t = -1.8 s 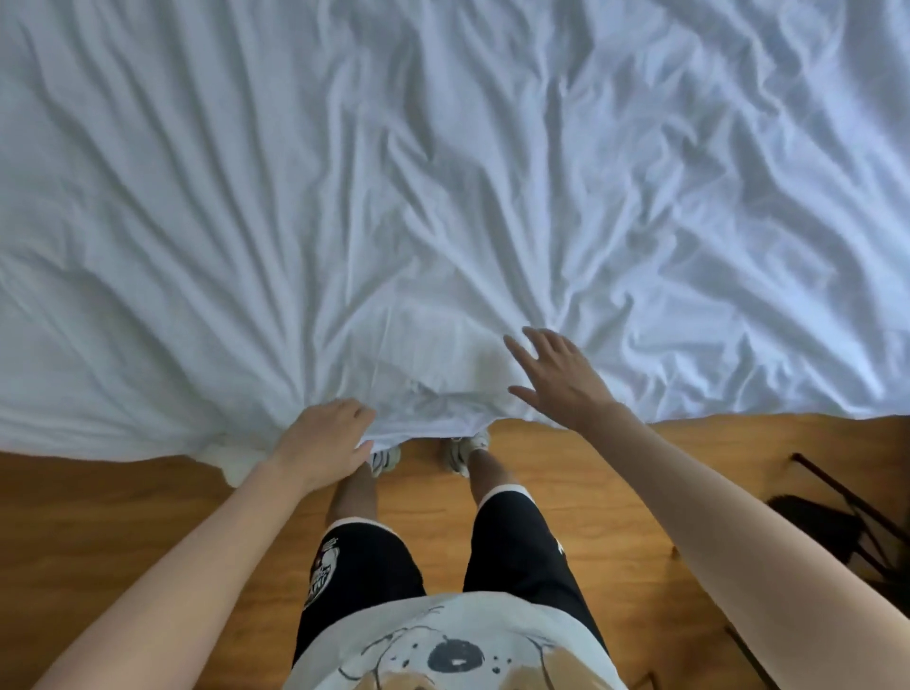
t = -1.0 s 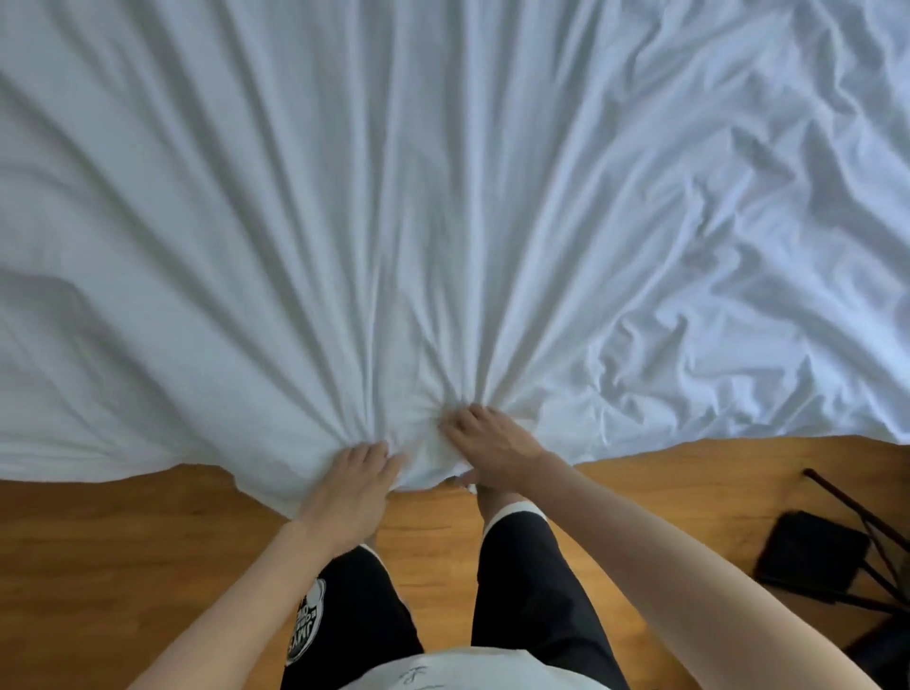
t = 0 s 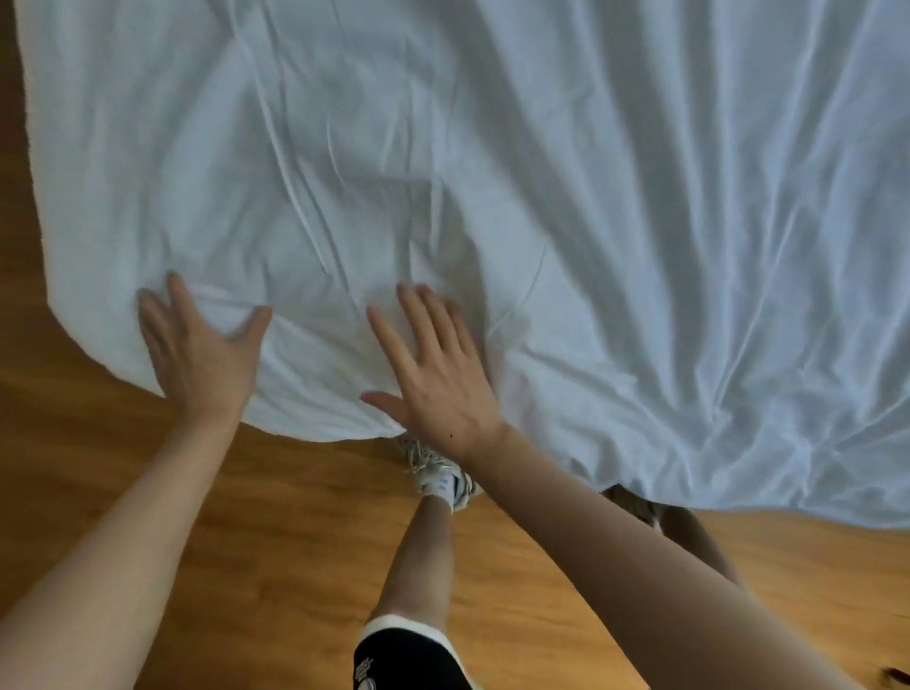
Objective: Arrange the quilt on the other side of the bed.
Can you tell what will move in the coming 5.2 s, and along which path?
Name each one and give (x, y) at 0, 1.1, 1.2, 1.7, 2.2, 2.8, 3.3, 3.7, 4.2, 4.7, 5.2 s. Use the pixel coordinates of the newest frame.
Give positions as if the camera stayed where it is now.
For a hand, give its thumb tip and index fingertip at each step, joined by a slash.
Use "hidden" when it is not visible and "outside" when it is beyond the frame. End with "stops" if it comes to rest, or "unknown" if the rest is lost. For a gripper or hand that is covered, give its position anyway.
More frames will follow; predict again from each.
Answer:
white quilt: (526, 235) (471, 193) (477, 195) (604, 200) (851, 255) (885, 262) (714, 164) stops
left hand: (265, 308)/(171, 276) (73, 302)/(11, 275) (85, 305)/(36, 269) (488, 309)/(472, 258) (898, 378)/(893, 319) outside (730, 385)/(722, 328) (546, 626)/(545, 556) outside outside outside
right hand: (370, 387)/(384, 302) (295, 324)/(316, 290) (279, 339)/(300, 286) (591, 347)/(608, 299) outside outside (879, 378)/(902, 351) (676, 637)/(674, 584) outside outside outside

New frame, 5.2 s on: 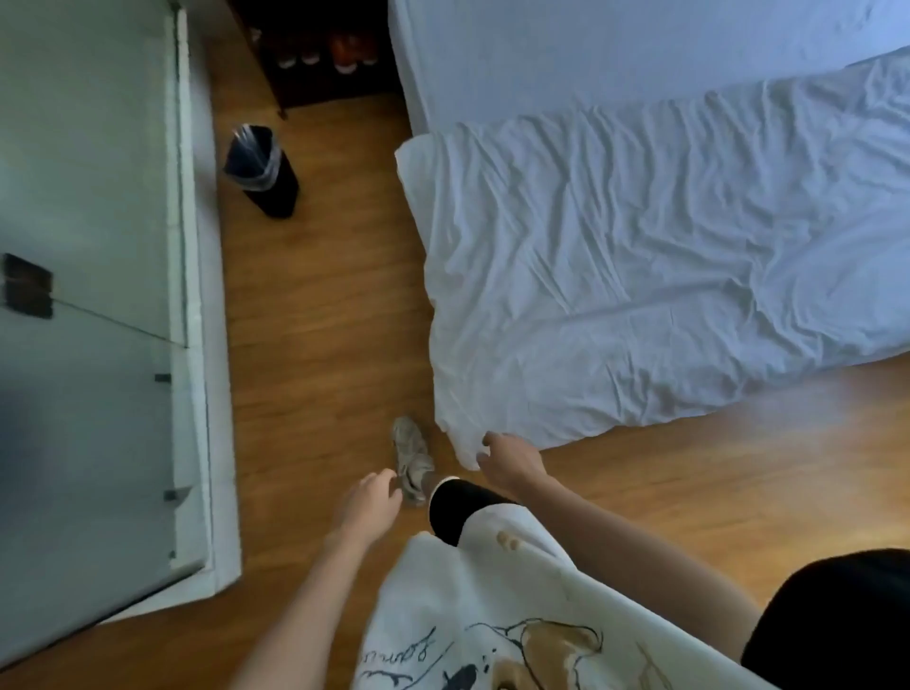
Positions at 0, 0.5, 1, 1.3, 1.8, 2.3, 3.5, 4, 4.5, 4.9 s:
white quilt: (682, 249) (682, 249) (682, 249) (682, 249) (682, 249) (501, 185) (520, 107) (518, 89) (513, 75) (515, 81)
left hand: (396, 484)/(393, 473) (276, 297)/(281, 299) (241, 113)/(247, 120) (331, 62)/(339, 69) (443, 66)/(459, 77) (493, 129)/(513, 138) (529, 83)/(529, 79) (519, 7)/(524, 13) (480, 25)/(492, 19) (456, 26)/(457, 25)
right hand: (480, 450)/(485, 444) (369, 291)/(373, 300) (357, 154)/(361, 167) (395, 129)/(398, 142) (453, 101)/(485, 121) (466, 145)/(480, 161) (477, 86)/(463, 101) (465, 14)/(472, 27) (474, 21)/(478, 35) (473, 16)/(489, 18)

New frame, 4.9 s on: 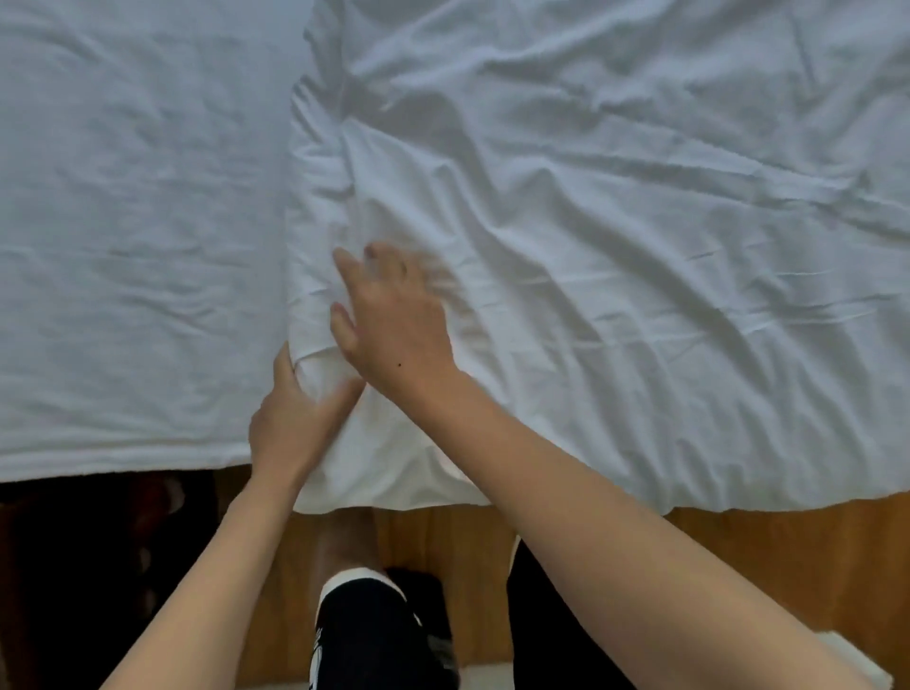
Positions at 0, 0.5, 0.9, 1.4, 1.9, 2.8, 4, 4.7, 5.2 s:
white quilt: (611, 249) (660, 198) (793, 226) (848, 260) outside outside (462, 38) stops
left hand: (368, 367)/(300, 340) (398, 452)/(373, 481) (585, 517)/(578, 533) (808, 494)/(818, 508) outside outside outside outside outside
right hand: (344, 310)/(348, 259) (404, 371)/(322, 349) (594, 394)/(583, 371) (837, 366)/(830, 367) outside outside outside outside outside

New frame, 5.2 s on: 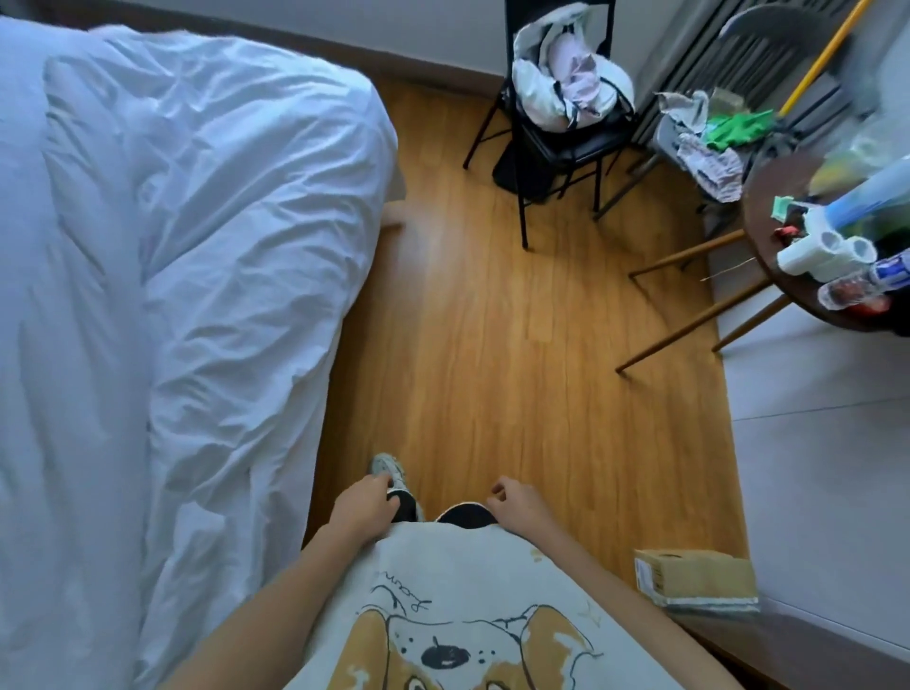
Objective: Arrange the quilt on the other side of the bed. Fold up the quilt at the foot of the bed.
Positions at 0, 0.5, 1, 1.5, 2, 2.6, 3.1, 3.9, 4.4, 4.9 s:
white quilt: (178, 341) (178, 341) (178, 341) (178, 341) (178, 341) (178, 341) (178, 341) (174, 92) (150, 69) (153, 65)
left hand: (397, 491)/(392, 483) (386, 311)/(383, 311) (414, 124)/(409, 132) outside outside outside outside (94, 48)/(103, 56) (97, 2)/(88, 4) outside/(103, 8)
right hand: (487, 496)/(493, 491) (469, 312)/(472, 314) (485, 100)/(485, 111) outside outside outside outside (82, 55)/(77, 76) (69, 22)/(67, 20) (52, 18)/(56, 45)

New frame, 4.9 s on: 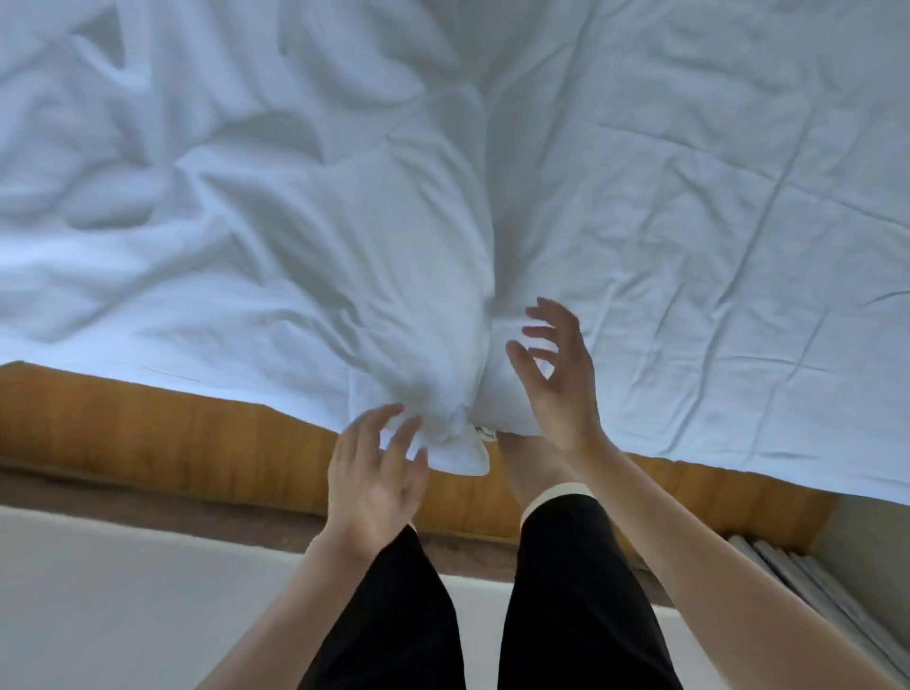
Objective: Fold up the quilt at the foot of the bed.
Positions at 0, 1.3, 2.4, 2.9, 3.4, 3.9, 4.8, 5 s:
white quilt: (242, 206) (556, 197) hidden hidden hidden outside outside outside
left hand: (419, 441)/(413, 414) (750, 345)/(772, 342) outside outside outside outside unknown
right hand: (509, 345)/(528, 306) (774, 229)/(801, 199) outside outside outside outside unknown

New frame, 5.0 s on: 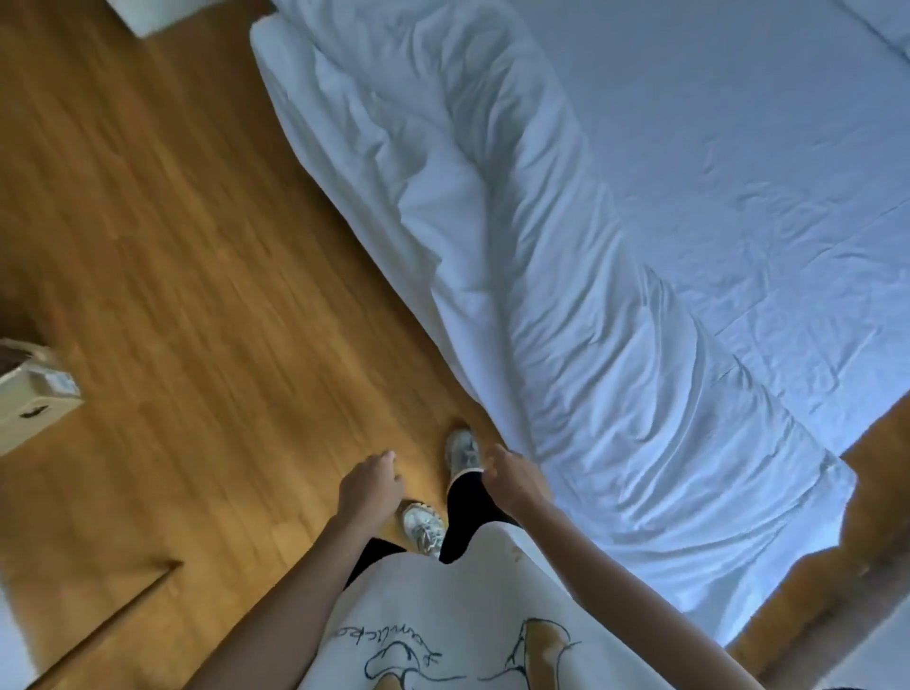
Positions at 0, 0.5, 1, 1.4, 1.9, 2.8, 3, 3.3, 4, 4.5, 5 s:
white quilt: (540, 270) (540, 270) (540, 270) (540, 270) (489, 241) (479, 235) (476, 243) (486, 258) (521, 326) (510, 322) (497, 316)
left hand: (401, 470)/(396, 448) (367, 228)/(371, 225) (381, 101)/(391, 106) (390, 92)/(393, 99) (437, 112)/(452, 109) (374, 58)/(380, 65) (358, 61)/(372, 75) (371, 128)/(396, 126) (466, 224)/(481, 216) (506, 215)/(518, 214) (447, 202)/(477, 218)
right hand: (498, 468)/(490, 459) (483, 263)/(484, 258) (443, 157)/(453, 157) (431, 151)/(444, 145) (450, 153)/(464, 146) (431, 131)/(436, 120) (394, 144)/(400, 133) (398, 144)/(419, 147) (519, 313)/(543, 304) (552, 289)/(559, 299) (527, 290)/(517, 309)

